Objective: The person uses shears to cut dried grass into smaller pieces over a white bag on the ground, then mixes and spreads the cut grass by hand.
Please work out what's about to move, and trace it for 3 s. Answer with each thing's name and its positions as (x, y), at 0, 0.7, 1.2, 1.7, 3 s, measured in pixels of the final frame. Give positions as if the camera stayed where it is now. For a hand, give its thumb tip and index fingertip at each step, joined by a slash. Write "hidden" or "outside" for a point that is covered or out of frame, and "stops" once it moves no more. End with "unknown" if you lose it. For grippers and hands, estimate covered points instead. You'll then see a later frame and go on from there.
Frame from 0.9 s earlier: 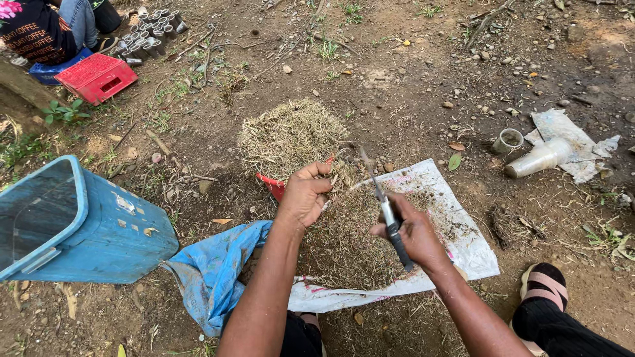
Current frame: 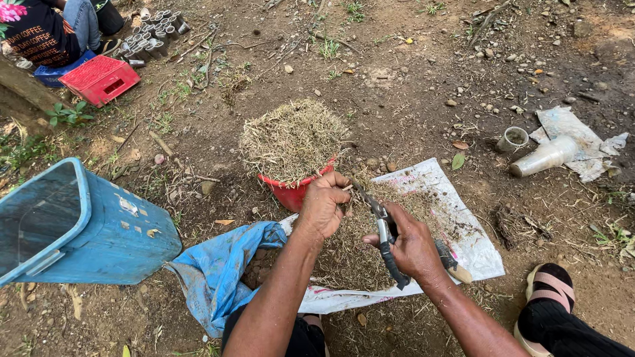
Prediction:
left hand: (349, 196)/(348, 184) (352, 196)/(351, 186) (334, 187)/(334, 175) (342, 195)/(343, 185) (339, 183)/(341, 171)

